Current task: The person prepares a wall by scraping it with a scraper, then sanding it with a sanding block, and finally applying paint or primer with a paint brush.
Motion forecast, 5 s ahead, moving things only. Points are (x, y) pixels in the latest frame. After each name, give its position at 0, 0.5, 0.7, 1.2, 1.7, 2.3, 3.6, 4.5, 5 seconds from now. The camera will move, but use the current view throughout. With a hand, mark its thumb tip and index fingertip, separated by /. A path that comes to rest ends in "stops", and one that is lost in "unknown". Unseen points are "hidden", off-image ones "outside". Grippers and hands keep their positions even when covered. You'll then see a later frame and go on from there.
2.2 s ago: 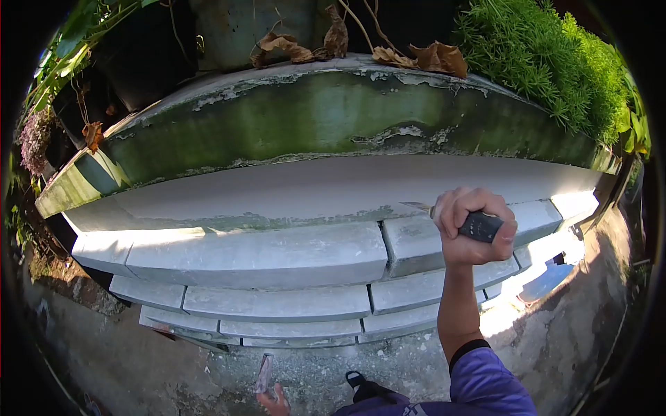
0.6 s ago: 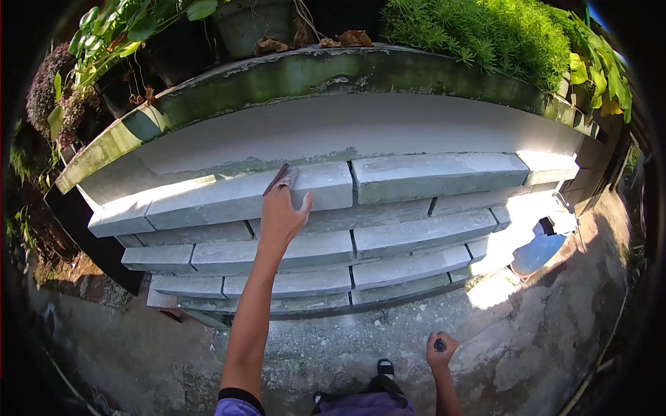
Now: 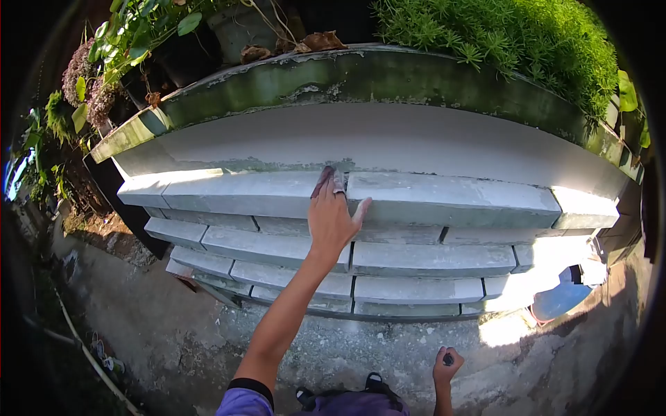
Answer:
metal scraper with black and yellow handle: (447, 359) (455, 340) (460, 348) (470, 346) (445, 340) (426, 307) (347, 219) (254, 208) (294, 210)
folded reddish sandpaper pad: (328, 181) (439, 183) (413, 185) (360, 180) (343, 193) (316, 278) (249, 315) (246, 315) (241, 307)
left hand: (369, 201)/(342, 181) (459, 214)/(440, 188) (439, 213)/(422, 187) (379, 187)/(358, 177) (361, 208)/(347, 188) (316, 290)/(314, 281) (243, 318)/(247, 321) (238, 317)/(242, 320) (234, 309)/(239, 314)
right hand: (443, 347)/(442, 359) (448, 331)/(449, 342) (454, 339)/(454, 350) (463, 337)/(463, 348) (437, 332)/(440, 342) (443, 309)/(442, 299) (350, 238)/(354, 233) (264, 218)/(265, 213) (290, 225)/(290, 221)

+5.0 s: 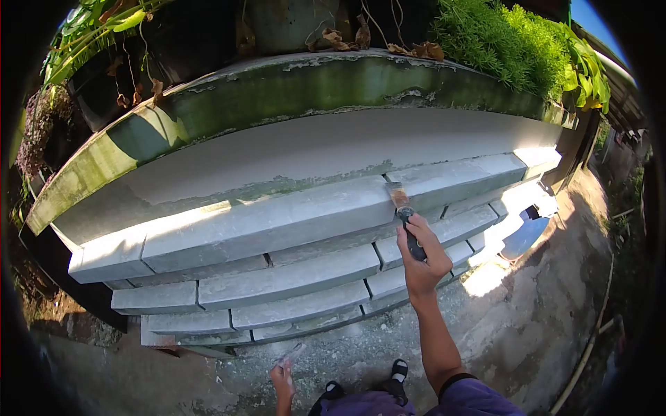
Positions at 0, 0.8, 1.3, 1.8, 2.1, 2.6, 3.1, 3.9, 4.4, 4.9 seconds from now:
metal scraper with black and yellow handle: (405, 216) (409, 218) (458, 195) (446, 200) (432, 199) (413, 203) (404, 151) (408, 149) (401, 142) (399, 138)
folded reddish sandpaper pad: (291, 355) (309, 346) (335, 339) (351, 336) (348, 341) (318, 351) (284, 362) (259, 365) (254, 346) (212, 260)
left hand: (287, 361)/(291, 363) (302, 352)/(304, 360) (329, 345)/(332, 349) (346, 343)/(348, 345) (345, 349)/(345, 347) (313, 359)/(315, 357) (280, 370)/(285, 368) (254, 370)/(259, 368) (251, 356)/(252, 352) (233, 275)/(216, 252)
right hand: (400, 233)/(408, 228) (414, 240)/(419, 234) (450, 212)/(455, 206) (452, 217)/(456, 211) (434, 221)/(440, 213) (415, 209)/(424, 200) (398, 141)/(412, 132) (402, 131)/(413, 130) (398, 124)/(407, 127) (412, 128)/(416, 131)

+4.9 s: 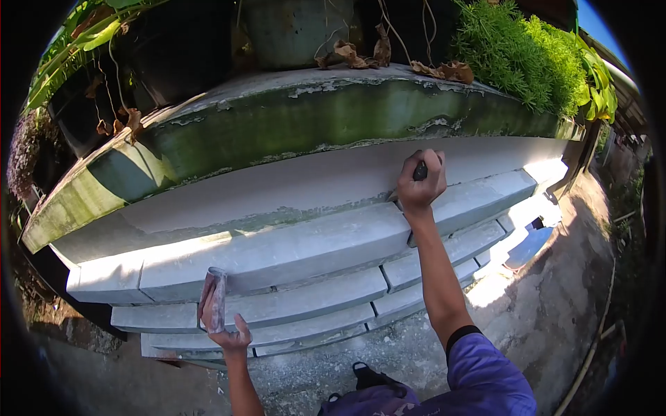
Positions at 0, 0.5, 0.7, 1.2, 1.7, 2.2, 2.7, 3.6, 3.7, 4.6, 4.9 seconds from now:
metal scraper with black and yellow handle: (419, 172) (431, 183) (425, 169) (431, 178) (431, 188) (442, 190) (476, 273) (496, 333) (498, 329) (485, 313) (473, 320)
folded reddish sandpaper pad: (213, 298) (223, 274) (222, 275) (224, 274) (223, 275) (223, 275) (223, 273) (373, 229) (402, 218) (441, 229) (387, 323)
left hand: (237, 313)/(217, 290) (242, 283)/(226, 267) (241, 283)/(225, 269) (240, 282)/(227, 268) (240, 282)/(228, 269) (239, 281)/(228, 268) (240, 283)/(229, 266) (400, 239)/(386, 221) (425, 229)/(410, 212) (462, 243)/(449, 220) (404, 331)/(395, 313)
right hand: (433, 160)/(440, 166) (427, 155)/(432, 164) (429, 149)/(434, 159) (434, 150)/(444, 158) (436, 162)/(446, 172) (429, 156)/(442, 165) (487, 278)/(501, 295) (489, 332)/(506, 325) (493, 328)/(509, 320) (487, 308)/(494, 300) (478, 316)/(486, 305)

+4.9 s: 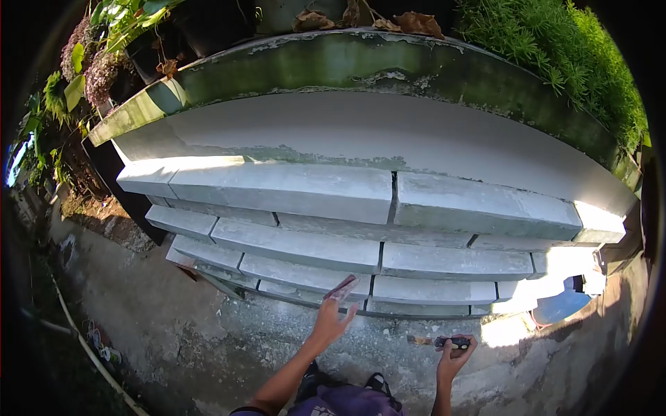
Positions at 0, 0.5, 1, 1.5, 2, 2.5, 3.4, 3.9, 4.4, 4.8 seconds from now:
metal scraper with black and yellow handle: (440, 342) (361, 280) (352, 282) (385, 278) (322, 273) (322, 271) (385, 275) (374, 272) (343, 274) (339, 270)
folded reddish sandpaper pad: (342, 289) (264, 332) (234, 299) (215, 269) (228, 294) (227, 308) (224, 304) (225, 312) stops
left hand: (355, 307)/(354, 284) (266, 338)/(267, 333) (230, 304)/(233, 302) (213, 273)/(217, 268) (227, 299)/(228, 295) (226, 312)/(227, 310) (224, 308)/(223, 306) (226, 314)/(225, 311) (229, 317)/(227, 313) (232, 316)/(232, 311)
right hand: (447, 341)/(463, 335) (361, 292)/(370, 294) (347, 305)/(344, 290) (376, 304)/(375, 286) (330, 298)/(325, 285) (326, 292)/(322, 281) (380, 295)/(377, 285) (367, 291)/(367, 283) (351, 291)/(351, 284) (340, 289)/(340, 282)

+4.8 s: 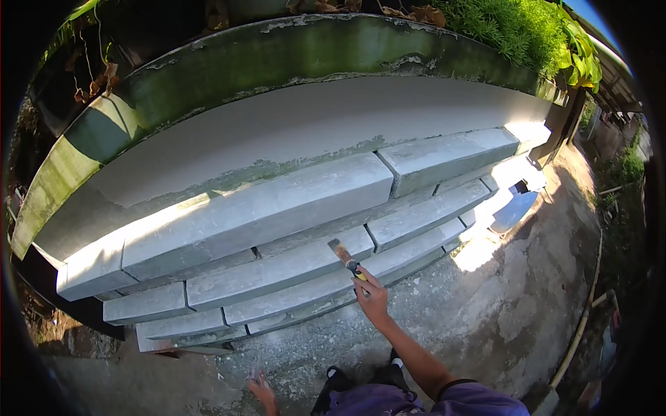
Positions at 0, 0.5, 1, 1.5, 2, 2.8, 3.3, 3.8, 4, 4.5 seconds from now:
metal scraper with black and yellow handle: (352, 266) (404, 250) (410, 256) (447, 285) (467, 256) (413, 252) (470, 146) (393, 126) (389, 125) (382, 124)
folded reddish sandpaper pad: (255, 370) (255, 360) (230, 323) (394, 239) (405, 239) (349, 348) (334, 349) (298, 371) (281, 373) (265, 372)
left hand: (260, 374)/(255, 369) (260, 362)/(254, 358) (254, 325)/(231, 320) (406, 254)/(396, 231) (416, 251)/(405, 231) (363, 352)/(351, 340) (350, 355)/(336, 339) (314, 375)/(298, 362) (299, 377)/(283, 364) (282, 381)/(268, 367)
right hand: (363, 283)/(360, 276) (401, 269)/(402, 263) (411, 276)/(410, 270) (449, 299)/(449, 296) (469, 270)/(473, 259) (427, 260)/(426, 249) (475, 140)/(492, 129) (385, 120)/(411, 107) (385, 114)/(410, 102) (372, 111)/(397, 100)

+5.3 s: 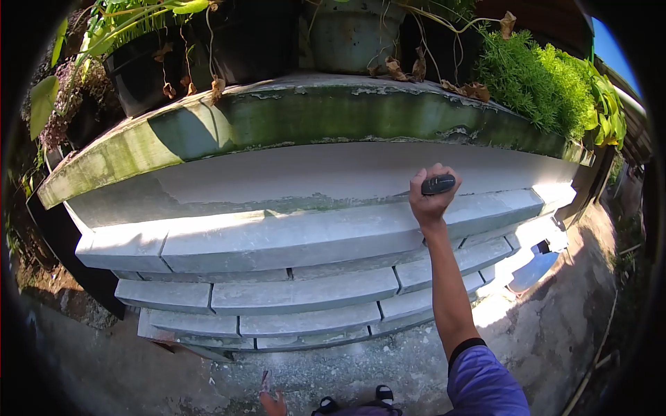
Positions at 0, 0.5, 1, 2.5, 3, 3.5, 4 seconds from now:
metal scraper with black and yellow handle: (433, 186) (435, 176) (430, 166) (489, 243) (513, 318) (529, 316) (515, 239)
folded reddish sandpaper pad: (264, 383) (262, 385) (263, 382) (277, 382) (344, 237) (462, 211) (394, 398)
left hand: (278, 397)/(268, 392) (277, 397)/(273, 397) (278, 395)/(273, 395) (288, 390)/(276, 375) (366, 255)/(354, 229) (483, 230)/(470, 210) (399, 404)/(397, 391)
right hand: (413, 166)/(431, 165) (428, 159)/(445, 161) (423, 154)/(440, 155) (496, 248)/(512, 250) (510, 319)/(520, 318) (526, 318)/(534, 316) (515, 256)/(521, 248)

